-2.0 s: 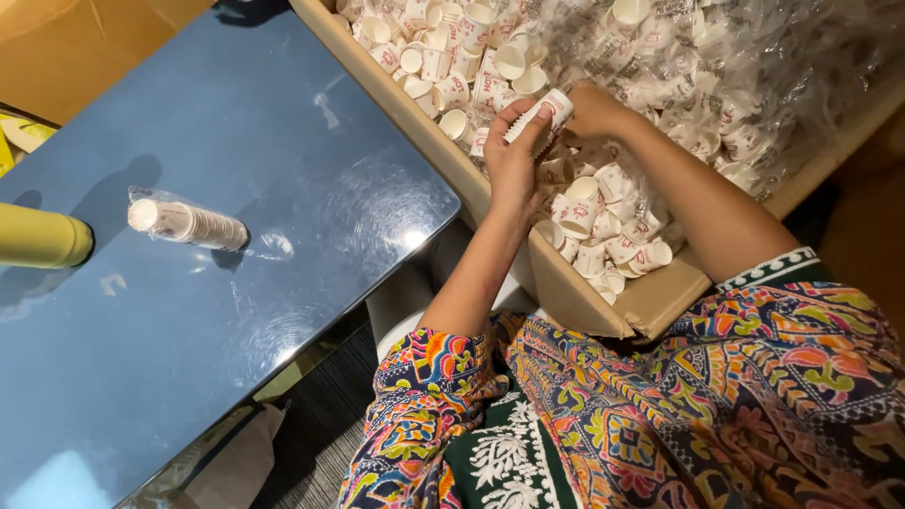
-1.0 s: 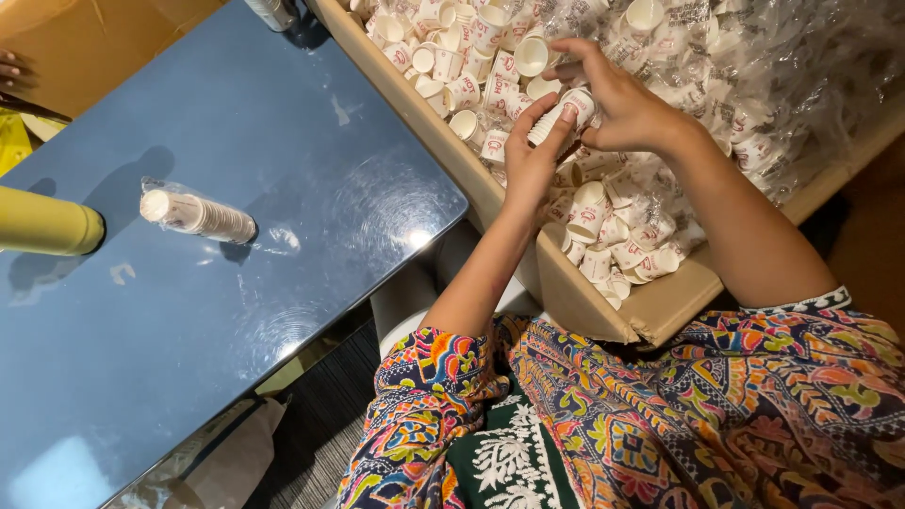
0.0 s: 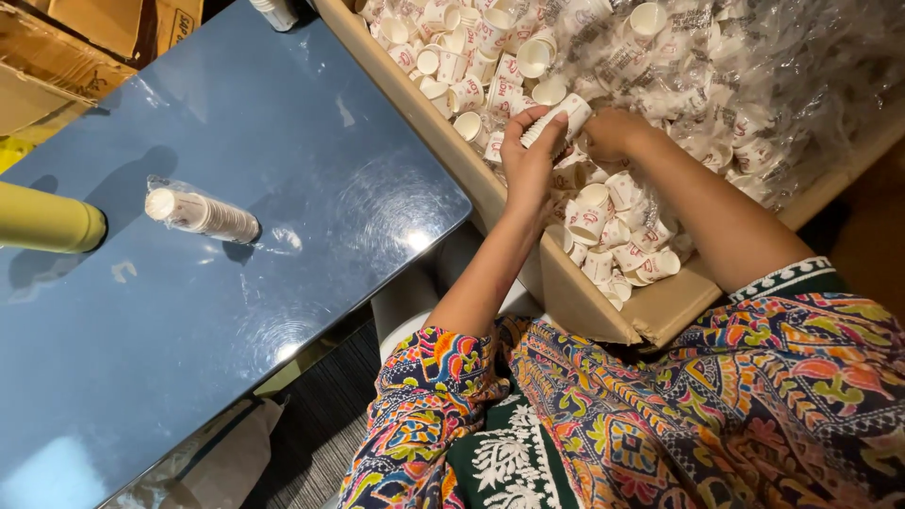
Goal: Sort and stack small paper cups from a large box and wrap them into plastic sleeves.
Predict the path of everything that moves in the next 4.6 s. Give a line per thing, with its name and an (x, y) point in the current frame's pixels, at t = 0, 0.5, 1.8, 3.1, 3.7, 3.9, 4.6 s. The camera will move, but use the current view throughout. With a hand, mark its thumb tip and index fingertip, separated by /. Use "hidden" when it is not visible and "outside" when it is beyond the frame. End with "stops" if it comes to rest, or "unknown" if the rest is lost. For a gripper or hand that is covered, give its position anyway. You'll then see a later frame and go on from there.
stack of white paper cups: (557, 123) (553, 122) (552, 119) (573, 121) (574, 119) (576, 118) (589, 138)
white paper cup with red print: hidden (599, 90) (567, 102) hidden hidden hidden hidden
left hand: (558, 118)/(545, 110) (555, 116)/(541, 110) (552, 121)/(542, 104) (569, 122)/(563, 112) (568, 117)/(570, 105) (573, 119)/(569, 107) (571, 119)/(588, 115)
right hand: (589, 154)/(581, 137) (608, 65)/(594, 70) (552, 158)/(548, 130) (593, 126)/(572, 34) (569, 177)/(563, 162) (591, 110)/(593, 97) (633, 54)/(634, 34)

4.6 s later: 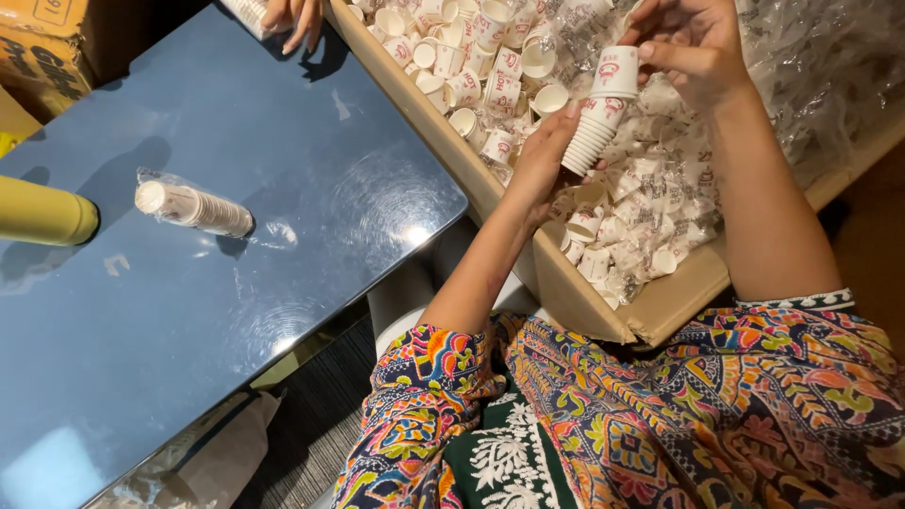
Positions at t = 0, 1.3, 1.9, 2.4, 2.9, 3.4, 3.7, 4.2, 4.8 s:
stack of white paper cups: (593, 134) (588, 121) (583, 122) (583, 122) (583, 125) (586, 125) (588, 128) (582, 126) (577, 121)
white paper cup with red print: (617, 72) (594, 91) (589, 90) (588, 90) hidden hidden hidden hidden hidden
white paper cup with red print: hidden hidden (621, 103) (623, 86) (593, 81) (593, 92) (597, 96) hidden hidden
left hand: (575, 114)/(593, 111) (574, 106)/(594, 115) (572, 106)/(590, 115) (569, 104)/(589, 115) (569, 105)/(581, 118) (576, 101)/(592, 119) (580, 104)/(594, 125) (576, 105)/(589, 123) (562, 98)/(582, 116)
right hand: (642, 48)/(643, 27) (601, 99)/(603, 82) (624, 97)/(628, 87) (629, 80)/(632, 72) (629, 69)/(631, 69) (582, 140)/(579, 118) (611, 94)/(602, 86) (635, 40)/(621, 48) (597, 126)/(609, 112)

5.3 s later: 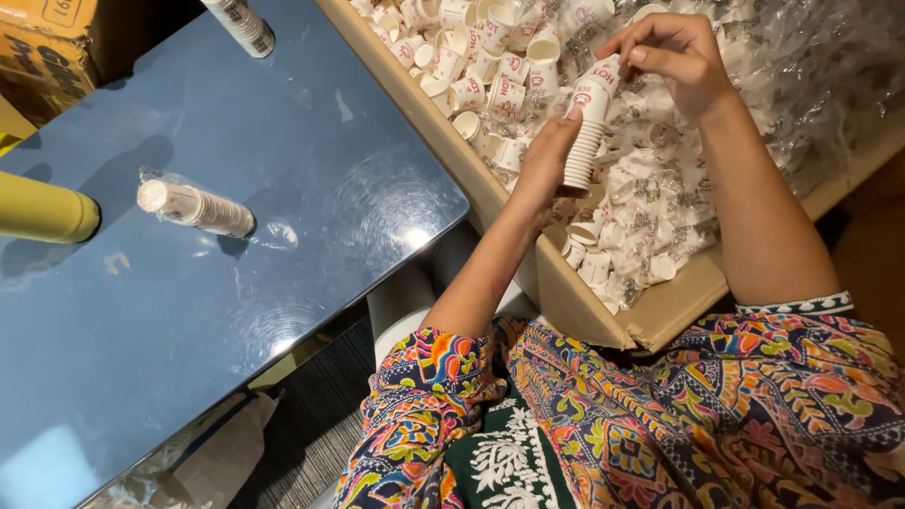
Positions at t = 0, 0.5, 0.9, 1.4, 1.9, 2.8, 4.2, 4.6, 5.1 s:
stack of white paper cups: (584, 134) (590, 124) (576, 117) stops
white paper cup with red print: (602, 75) (604, 92) (588, 90) hidden hidden hidden hidden hidden hidden
white paper cup with red print: hidden hidden hidden (614, 96) (593, 99) (599, 88) hidden hidden hidden
white paper cup with red print: hidden hidden hidden hidden hidden hidden hidden (628, 64) (642, 33)
left hand: (575, 112)/(589, 126) (584, 113)/(580, 105) (573, 111)/(568, 104) (579, 116)/(561, 105) (576, 115)/(572, 117) (586, 109)/(569, 99) (584, 107)/(580, 103) (581, 106)/(575, 105) (581, 109)/(570, 104)
right hand: (637, 55)/(632, 64) (592, 121)/(592, 106) (571, 126)/(573, 110) (604, 124)/(587, 73) (613, 100)/(577, 61) (571, 184)/(566, 177) (584, 157)/(592, 155) (626, 73)/(626, 58) (643, 45)/(651, 20)

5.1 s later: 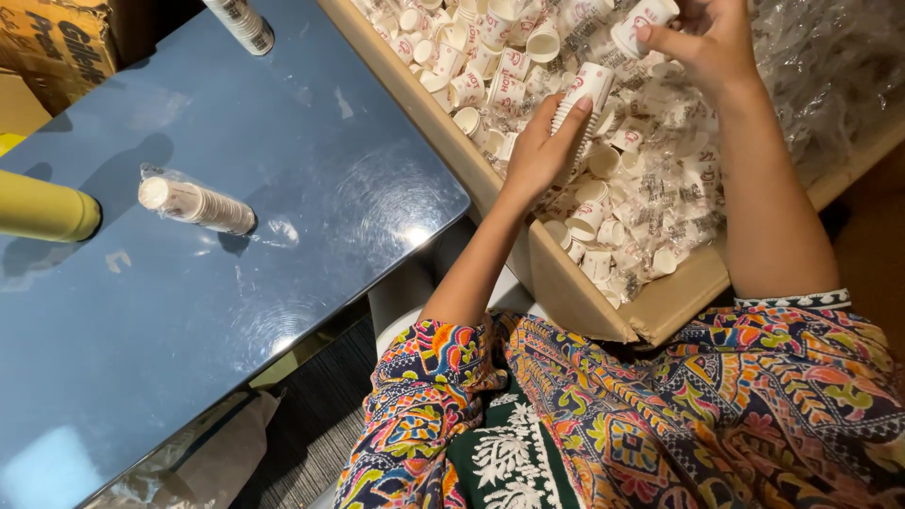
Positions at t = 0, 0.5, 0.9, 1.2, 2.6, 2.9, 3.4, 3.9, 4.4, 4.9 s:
stack of white paper cups: (581, 113) (584, 110) (579, 105) (585, 109) (581, 107) (578, 102) (569, 102) (570, 103) (569, 100) (374, 132)
clear plastic sleeve: hidden hidden hidden hidden hidden hidden hidden hidden (682, 18) (630, 40)
white paper cup with red print: (643, 25) (600, 74) (589, 68) (598, 74) hidden hidden hidden hidden hidden hidden
white paper cup with red print: hidden hidden hidden (617, 47) (613, 18) (588, 61) (578, 51) (579, 53) (576, 51) hidden
left hand: (582, 102)/(571, 97) (587, 104)/(580, 94) (574, 95)/(573, 89) (581, 100)/(569, 91) (577, 98)/(567, 86) (574, 94)/(569, 85) (563, 89)/(556, 70) (562, 89)/(557, 71) (563, 87)/(557, 70) (399, 152)/(341, 131)
right hand: (644, 37)/(653, 12) (620, 52)/(591, 53) (560, 146)/(557, 132) (612, 51)/(618, 48) (632, 21)/outside (612, 47)/(605, 41) (639, 48)/(645, 16) (642, 65)/(644, 41) outside outside

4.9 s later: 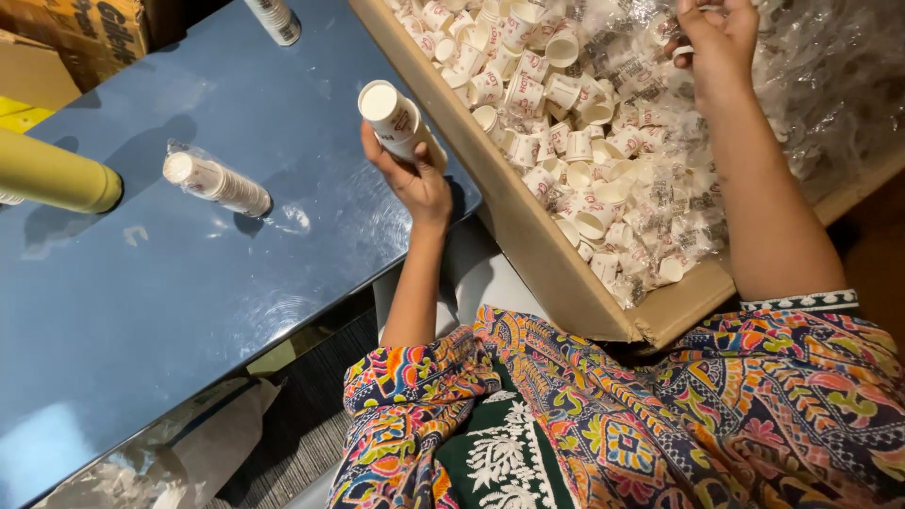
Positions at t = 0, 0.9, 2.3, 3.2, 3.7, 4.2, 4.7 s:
stack of white paper cups: (399, 124) (361, 155) stops
clear plastic sleeve: (653, 49) (544, 61) (503, 113) (459, 82) (457, 97) (470, 150) (434, 105)
left hand: (421, 145)/(366, 122) (439, 137)/(408, 122) (391, 124)/(399, 126) (358, 133)/(343, 123) (378, 128)/(379, 111) (374, 123)/(373, 109) (371, 129)/(371, 116)
right hand: (686, 7)/outside (619, 38)/(629, 35) (447, 97)/(443, 108) (410, 97)/(404, 99) (397, 107)/(377, 113) (404, 96)/(394, 90) (419, 81)/(406, 97)

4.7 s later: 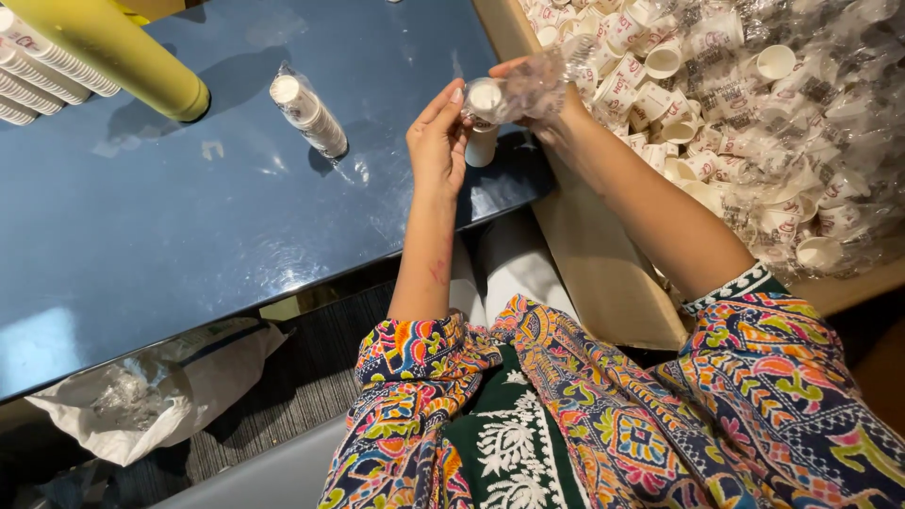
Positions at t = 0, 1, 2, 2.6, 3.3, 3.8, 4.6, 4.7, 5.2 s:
stack of white paper cups: (482, 122) (482, 122) (482, 122) (481, 152) (482, 178) (487, 163) (470, 163) (465, 157) (458, 145)
clear plastic sleeve: (526, 85) (495, 78) (478, 100) (489, 175) (484, 175) (487, 152) (467, 153) (462, 149) (449, 136)
left hand: (457, 95)/(458, 82) (462, 120)/(463, 110) (459, 152)/(456, 138) (443, 130)/(448, 129) (426, 114)/(426, 108) (445, 129)/(403, 88) (467, 128)/(460, 89) (451, 110)/(453, 102) (439, 110)/(441, 96)
right hand: (519, 56)/(498, 70) (513, 105)/(507, 100) (494, 125)/(497, 127) (474, 112)/(476, 114) (471, 89)/(471, 94) (485, 79)/(488, 77) (465, 93)/(462, 84) (456, 105)/(458, 69) (462, 173)/(440, 89)

